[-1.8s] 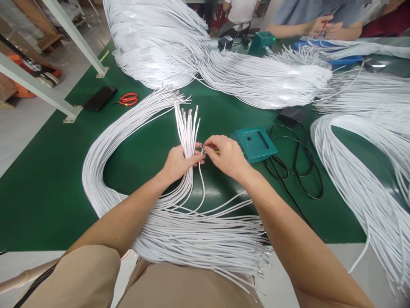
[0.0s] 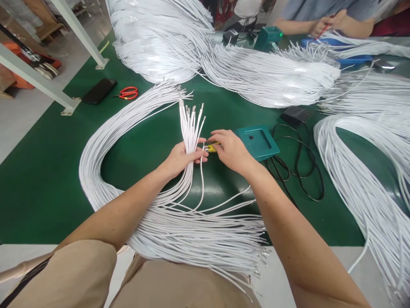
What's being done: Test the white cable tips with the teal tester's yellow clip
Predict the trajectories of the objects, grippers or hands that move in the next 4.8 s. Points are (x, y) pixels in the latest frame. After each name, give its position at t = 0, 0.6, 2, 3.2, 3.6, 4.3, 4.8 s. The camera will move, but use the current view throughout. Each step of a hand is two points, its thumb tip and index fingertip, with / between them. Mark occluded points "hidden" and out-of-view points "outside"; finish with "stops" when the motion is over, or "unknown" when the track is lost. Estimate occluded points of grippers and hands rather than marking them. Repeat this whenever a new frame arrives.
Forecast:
right hand: (216, 144)/(208, 144) (205, 145)/(202, 145) (216, 145)/(211, 146) (204, 144)/(205, 151) (222, 148)/(220, 148) (221, 144)/(219, 142) (217, 148)/(216, 139)

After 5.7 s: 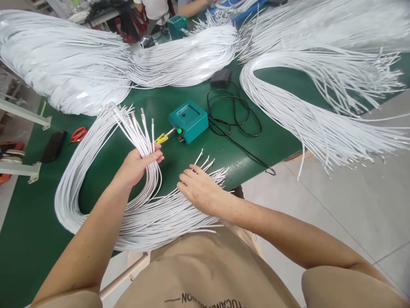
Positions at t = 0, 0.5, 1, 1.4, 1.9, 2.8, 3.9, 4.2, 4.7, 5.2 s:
bunch of white cables: (148, 154) (185, 162) (178, 155) (182, 156) (175, 157) (144, 148) (148, 151) (145, 152) (140, 151) (148, 154)
single white cable: hidden hidden (196, 168) (190, 175) (186, 174) (163, 168) (166, 170) (164, 171) (158, 171) (155, 163)
left hand: (161, 153)/(159, 147) (200, 166)/(199, 162) (196, 159)/(191, 154) (199, 160)/(192, 155) (193, 160)/(186, 154) (156, 143)/(155, 133) (157, 149)/(153, 143) (154, 150)/(152, 143) (150, 148)/(150, 132) (162, 149)/(162, 143)
right hand: (187, 187)/(185, 189) (189, 191)/(188, 191) (188, 195)/(187, 196) (191, 185)/(191, 189) (195, 152)/(192, 153) (164, 130)/(166, 134) (164, 132)/(164, 134) (168, 119)/(167, 111) (144, 138)/(148, 142) (187, 144)/(199, 160)

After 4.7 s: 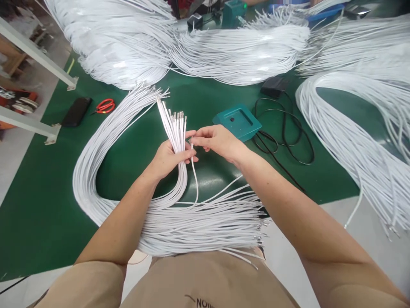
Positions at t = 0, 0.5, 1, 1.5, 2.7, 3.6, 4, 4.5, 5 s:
bunch of white cables: (179, 151) (191, 158) (215, 168) (197, 151) (177, 144) (176, 145) (178, 145) (174, 146) (175, 146)
single white cable: (196, 181) (196, 170) hidden hidden hidden hidden hidden hidden hidden
single white cable: (223, 189) (223, 189) (227, 189) (203, 177) (194, 169) (194, 169) (196, 170) (192, 172) (192, 171)
left hand: (195, 152)/(193, 131) (208, 157)/(206, 149) (229, 175)/(227, 174) (220, 154)/(208, 148) (193, 142)/(188, 128) (192, 141)/(187, 129) (193, 143)/(190, 131) (187, 144)/(185, 133) (189, 144)/(187, 132)
right hand: (190, 139)/(192, 144) (274, 178)/(272, 195) (250, 170)/(246, 174) (248, 131)/(241, 134) (195, 121)/(190, 131) (196, 129)/(194, 134) (190, 137)/(190, 141) (196, 130)/(189, 132) (194, 131)/(191, 139)

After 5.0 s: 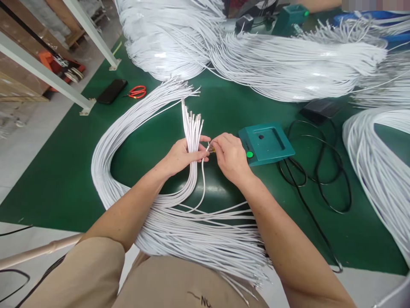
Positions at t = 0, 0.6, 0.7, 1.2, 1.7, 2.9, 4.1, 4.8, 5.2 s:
bunch of white cables: (193, 151) (192, 150) (192, 151) (196, 152) (194, 153) (198, 161) (196, 154) stops
single white cable: (204, 181) (205, 180) (205, 180) (206, 182) (204, 182) (203, 161) hidden hidden hidden
single white cable: (229, 208) (229, 208) (229, 208) (229, 208) (229, 208) (229, 208) (207, 178) (206, 172) (206, 177)
left hand: (208, 153)/(209, 140) (207, 152)/(205, 141) (207, 152)/(205, 141) (209, 156)/(206, 146) (207, 156)/(205, 146) (210, 156)/(209, 146) (213, 157)/(204, 150) (210, 148)/(199, 149) (211, 152)/(201, 150)
right hand: (216, 141)/(212, 148) (225, 147)/(220, 146) (226, 148)/(220, 146) (227, 146)/(220, 148) (238, 138)/(240, 123) (278, 167)/(274, 168) (219, 142)/(217, 142) (206, 137)/(203, 143) (212, 128)/(207, 145)

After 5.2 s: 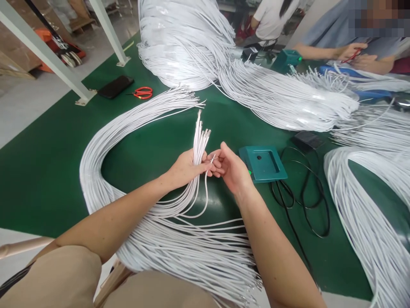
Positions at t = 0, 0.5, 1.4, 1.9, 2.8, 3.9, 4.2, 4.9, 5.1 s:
single white cable: (207, 190) (207, 187) (205, 189) (208, 190) (205, 175) hidden hidden hidden hidden
left hand: (213, 165)/(203, 162) (211, 164)/(209, 153) (206, 166)/(205, 154) (208, 168)/(208, 157) (208, 162)/(206, 157) (214, 167)/(204, 159) (214, 166)/(204, 159) (218, 170)/(208, 164) (215, 169)/(206, 163)
right hand: (219, 143)/(211, 158) (214, 150)/(210, 156) (225, 163)/(222, 163) (230, 161)/(225, 164) (196, 195)/(201, 202) (216, 157)/(217, 164) (215, 157)/(214, 159) (221, 151)/(215, 162) (221, 152)/(216, 163)

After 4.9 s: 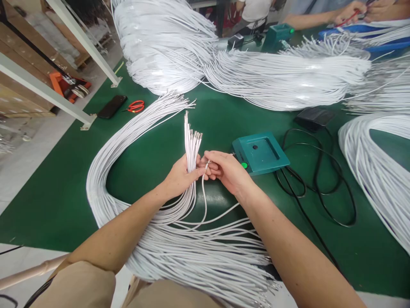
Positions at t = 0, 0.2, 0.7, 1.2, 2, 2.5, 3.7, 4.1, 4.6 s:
bunch of white cables: (192, 169) (190, 169) (186, 167) (184, 166) (184, 167) (188, 167) (187, 164) (188, 165) (191, 166)
left hand: (209, 168)/(199, 163) (206, 167)/(197, 163) (203, 165)/(194, 160) (200, 163)/(191, 157) (201, 166)/(192, 157) (201, 166)/(201, 147) (198, 164)/(201, 153) (200, 166)/(200, 151) (203, 166)/(201, 155)
right hand: (206, 148)/(204, 160) (207, 149)/(205, 161) (206, 150)/(203, 160) (202, 160)/(208, 165) (201, 152)/(202, 159) (207, 154)/(203, 154) (205, 160)/(202, 163) (211, 155)/(208, 156) (224, 156)/(218, 161)

